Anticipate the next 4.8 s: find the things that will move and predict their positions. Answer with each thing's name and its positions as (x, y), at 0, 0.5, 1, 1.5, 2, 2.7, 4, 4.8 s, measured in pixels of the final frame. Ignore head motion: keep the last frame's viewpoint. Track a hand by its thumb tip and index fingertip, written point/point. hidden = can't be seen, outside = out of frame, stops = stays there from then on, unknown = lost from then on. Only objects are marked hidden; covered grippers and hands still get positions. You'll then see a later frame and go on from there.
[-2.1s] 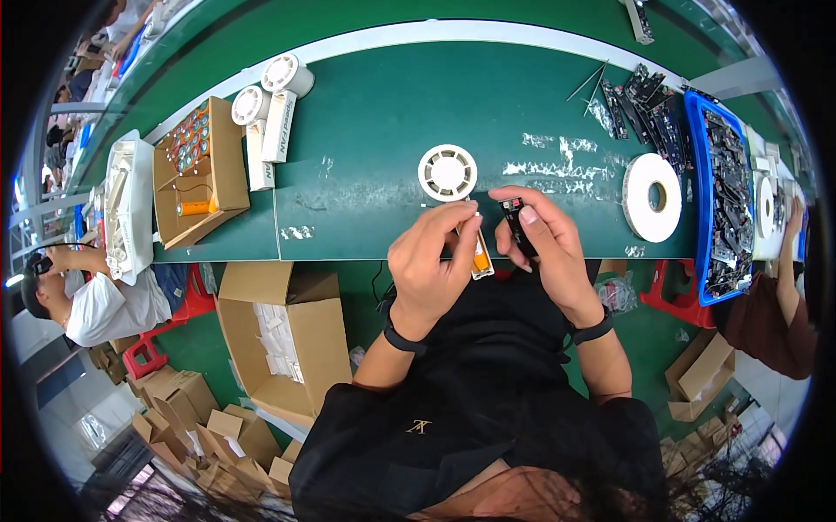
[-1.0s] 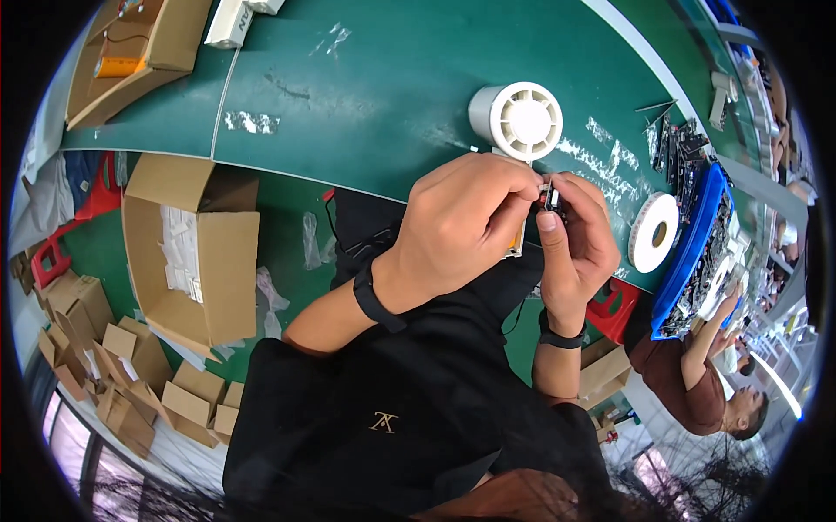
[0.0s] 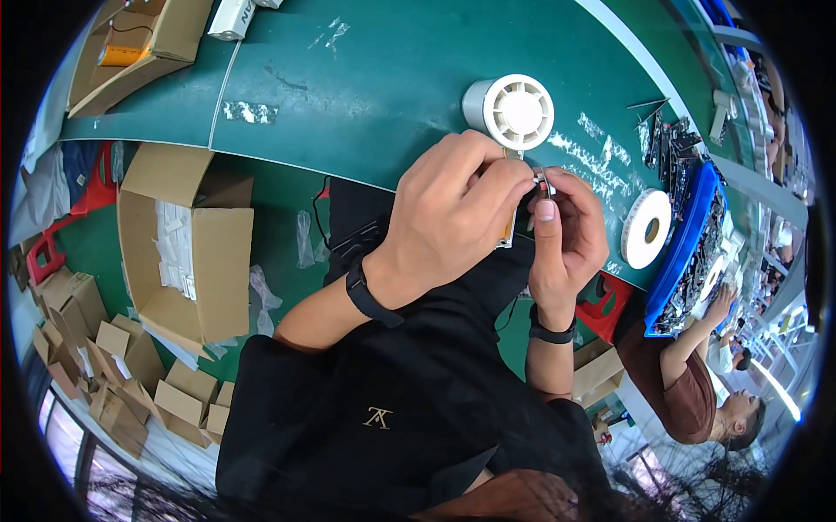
left hand: (516, 181)/(520, 173) (516, 180)/(519, 176) (511, 178)/(517, 171) (504, 172)/(515, 167) (477, 166)/(462, 128) (522, 183)/(529, 173) (518, 189)/(525, 189) (521, 178)/(531, 171)
right hand: (541, 201)/(550, 171) (537, 203)/(543, 177) (542, 189)/(538, 166) (535, 196)/(535, 173) (553, 185)/(554, 162) (545, 193)/(540, 163) stops

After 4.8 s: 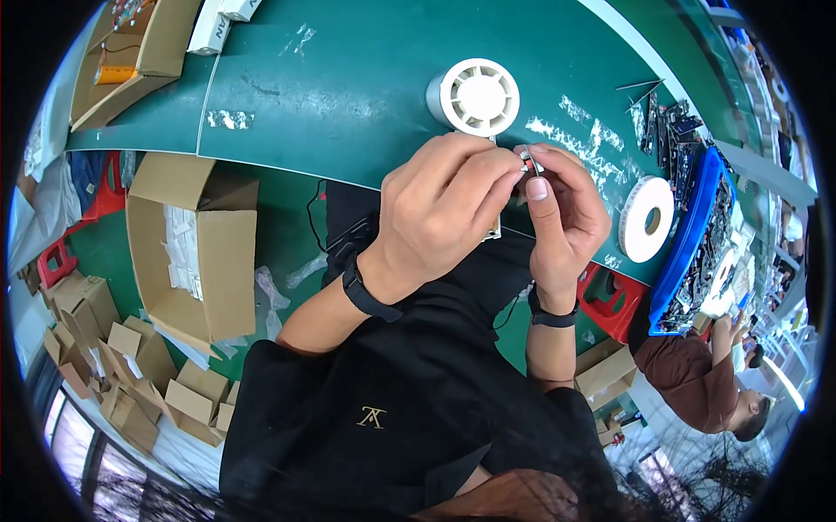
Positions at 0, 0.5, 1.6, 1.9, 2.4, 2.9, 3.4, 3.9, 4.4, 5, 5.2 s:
white handheld fan: (479, 128) (481, 129) (480, 132) (479, 131) (480, 136) (478, 137) (494, 132) (499, 153) (515, 169) (495, 163) (497, 162)
black circuit board: (532, 168) (536, 173) (516, 179) (513, 179) (518, 182) (539, 198) (485, 199) (568, 163) (529, 220) (517, 206) (513, 208)
left hand: (500, 167)/(506, 157) (500, 167)/(505, 159) (500, 173)/(504, 163) (498, 171)/(502, 164) (499, 174)/(507, 162) (486, 179)/(501, 165) (490, 188)/(500, 176) (485, 190)/(503, 181) (502, 192)/(505, 181) (475, 168)/(451, 82) (482, 176)/(474, 79)
right hand: (531, 179)/(536, 149) (529, 180)/(531, 156) (521, 185)/(522, 159) (524, 183)/(518, 160) (521, 189)/(524, 159) (557, 224)/(567, 164) (492, 194)/(479, 133) (574, 189)/(557, 183) (521, 242)/(516, 221) (513, 229)/(533, 204) (504, 235)/(529, 205)

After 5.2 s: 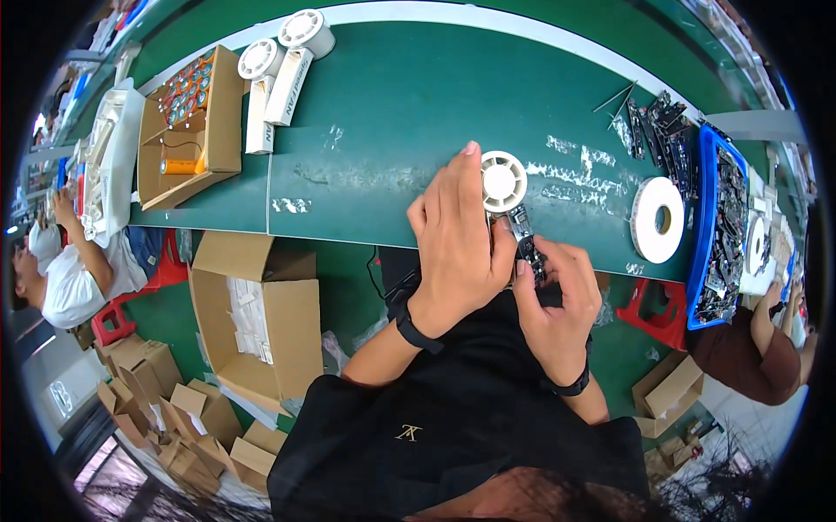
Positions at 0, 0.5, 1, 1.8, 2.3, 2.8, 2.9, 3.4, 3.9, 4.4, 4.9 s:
white handheld fan: (503, 209) (500, 218) (503, 218) (496, 204) (531, 190) (548, 173) (541, 157) (491, 20) outside outside outside
black circuit board: (526, 243) (518, 249) (514, 241) (507, 243) (521, 236) (536, 208) (540, 192) (532, 34) outside outside outside
white handheld fan: outside outside outside outside outside outside outside outside outside outside (565, 155)
left hand: (496, 222)/(467, 147) (490, 239)/(471, 150) (497, 237)/(469, 156) (494, 230)/(452, 142) (514, 267)/(501, 211) (523, 240)/(518, 195) (526, 231)/(512, 182) (491, 196)/(450, 136) (485, 219)/(466, 170) (473, 214)/(457, 167) (486, 199)/(429, 142)
right hand: (525, 267)/(538, 238) (513, 276)/(524, 239) (523, 277)/(520, 233) (517, 239)/(505, 212) (533, 236)/(517, 208) (542, 222)/(543, 192) (530, 223)/(536, 193) (501, 29)/(500, 36) outside outside (576, 108)/(545, 81)

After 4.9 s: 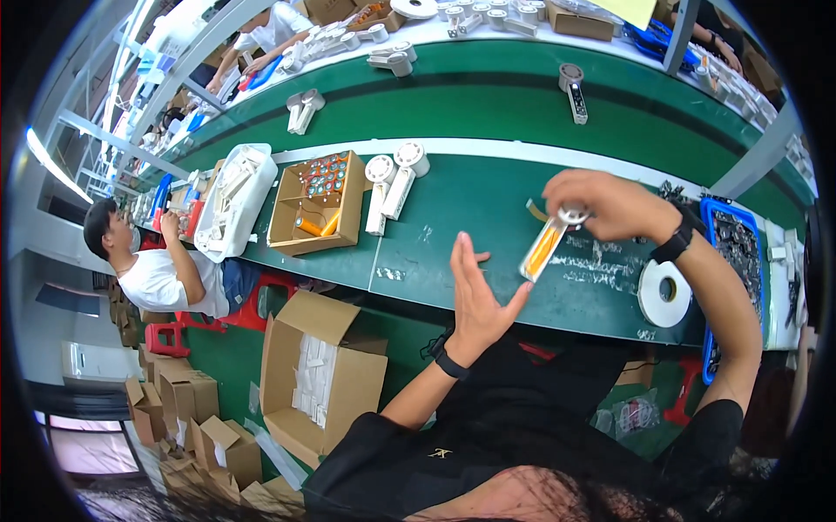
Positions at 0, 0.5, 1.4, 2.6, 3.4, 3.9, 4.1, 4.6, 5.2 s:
white foam tape roll: (665, 291) (665, 291) (666, 289) (624, 304) (622, 305) (618, 354) (664, 273) stops
small piece of foam tape: hidden hidden hidden hidden (582, 324) (567, 304) (559, 309) (554, 321) (542, 283)
left hand: (523, 280)/(486, 238) (538, 294)/(529, 266) (539, 298)/(532, 283) (587, 327)/(583, 312) (576, 327)/(577, 296) (564, 316)/(547, 295) (547, 322)/(535, 295) (546, 338)/(537, 294) (534, 311)/(537, 293)
right hand: (584, 211)/(558, 194) (578, 273)/(561, 251) (648, 301)/(666, 286) (599, 343)/(617, 309) (593, 341)/(611, 312) (591, 360)/(609, 344) (631, 313)/(640, 296) (565, 332)/(568, 326) (551, 285)/(558, 279)

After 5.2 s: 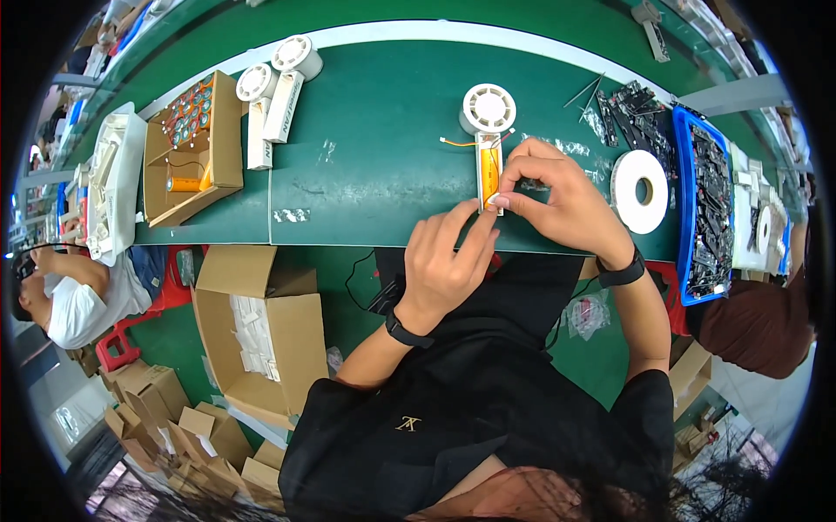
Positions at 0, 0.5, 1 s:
small piece of foam tape: (495, 200) (492, 193) (484, 185)
right hand: (505, 200)/(515, 191) (500, 169)/(524, 140) (496, 183)/(511, 176)

